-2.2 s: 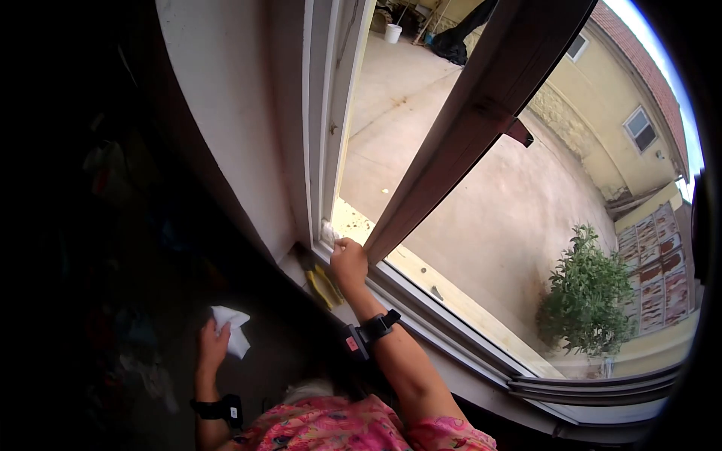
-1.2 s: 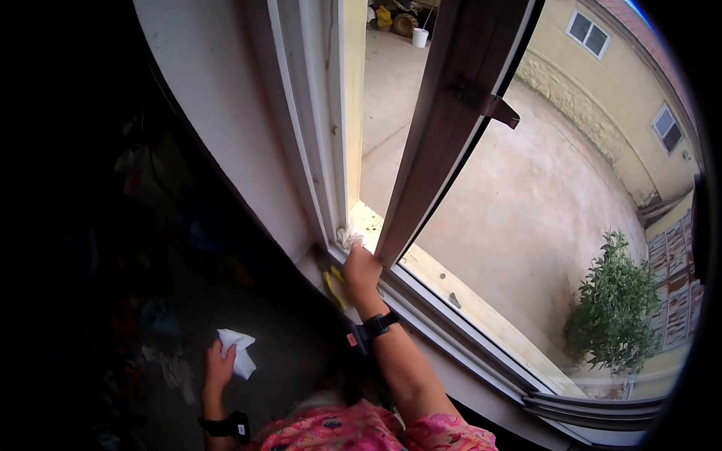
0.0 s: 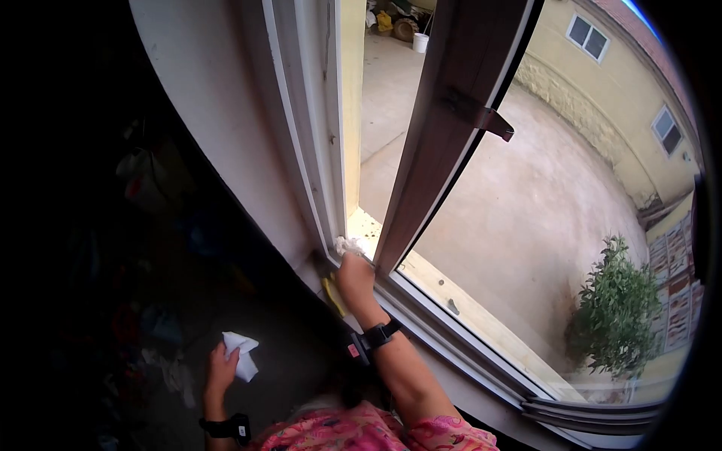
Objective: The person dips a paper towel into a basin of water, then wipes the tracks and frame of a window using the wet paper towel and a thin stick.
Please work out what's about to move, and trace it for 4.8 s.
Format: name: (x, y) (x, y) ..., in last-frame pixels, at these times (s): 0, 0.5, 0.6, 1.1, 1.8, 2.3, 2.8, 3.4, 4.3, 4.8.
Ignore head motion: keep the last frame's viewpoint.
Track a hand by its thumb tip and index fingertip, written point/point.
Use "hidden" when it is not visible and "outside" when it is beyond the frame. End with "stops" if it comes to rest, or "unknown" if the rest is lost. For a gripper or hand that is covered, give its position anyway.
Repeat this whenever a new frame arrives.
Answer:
crumpled wet paper towel: (346, 246) (343, 235) (341, 229) (329, 141) (348, 249) (341, 260) (334, 238) (317, 184) (323, 159) (324, 150)
thin metal stick: hidden hidden (348, 234) (344, 139) hidden hidden hidden (336, 172) hidden hidden
folded white paper towel: (243, 354) (243, 352) (245, 348) (244, 338) (242, 345) (244, 346) (246, 344) (241, 335) (313, 208) (329, 196)
left hand: (237, 350)/(232, 346) (238, 347)/(233, 342) (239, 344)/(234, 339) (238, 334)/(233, 328) (236, 341)/(232, 335) (241, 342)/(235, 334) (242, 340)/(236, 334) (238, 331)/(231, 320) (324, 180)/(312, 182) (322, 167)/(319, 172)
right hand: (348, 263)/(348, 259) (354, 251)/(353, 249) (356, 244)/(355, 243) (359, 168)/(356, 156) (354, 265)/(353, 252) (352, 280)/(352, 270) (335, 248)/(333, 251) (348, 194)/(347, 188) (329, 193)/(330, 186) (351, 235)/(347, 210)

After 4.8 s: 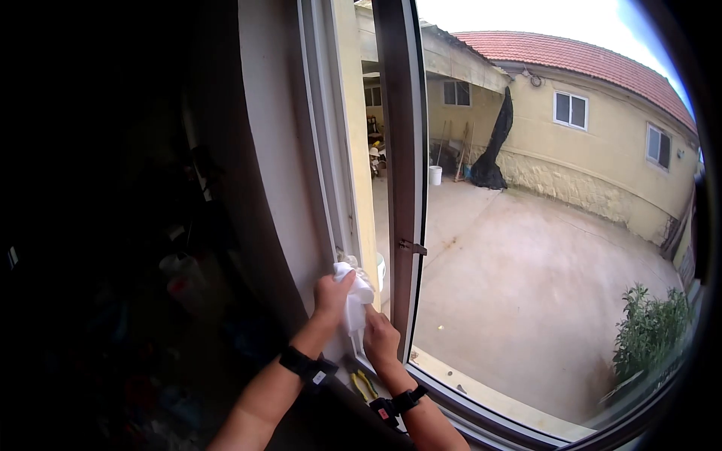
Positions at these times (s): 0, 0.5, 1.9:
crumpled wet paper towel: (352, 263) (333, 209) (336, 222)
folded white paper towel: (355, 295) (262, 369) (209, 404)
left hand: (351, 274)/(348, 279) (266, 356)/(261, 351) (201, 393)/(199, 395)
right hand: (371, 322)/(368, 302) (349, 263)/(346, 233) (352, 269)/(348, 239)

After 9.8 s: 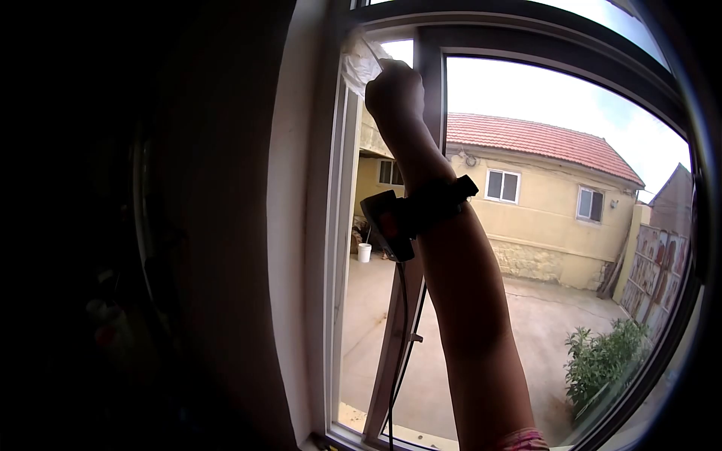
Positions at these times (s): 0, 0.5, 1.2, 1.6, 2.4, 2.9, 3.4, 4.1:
crumpled wet paper towel: hidden hidden (315, 271) (327, 374) (350, 426) (325, 407) (317, 310) (323, 260)
thin metal stick: hidden hidden (334, 275) (354, 378) (377, 443) (345, 434) (330, 346) (335, 296)
folded white paper towel: hidden hidden (254, 419) (321, 447) outside outside (258, 444) outside

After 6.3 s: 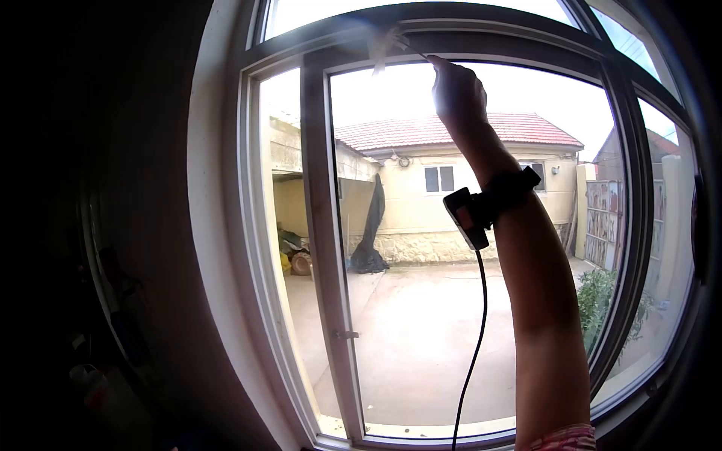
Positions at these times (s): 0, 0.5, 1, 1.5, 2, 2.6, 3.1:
crumpled wet paper towel: (386, 45) (510, 44) (596, 66) (446, 42) (298, 70) (256, 89) (241, 251)
thin metal stick: (420, 53) (522, 58) (594, 77) (435, 48) (292, 79) (271, 107) (275, 278)
folded white paper towel: hidden hidden hidden (246, 449) (218, 444) (186, 436) (227, 358)

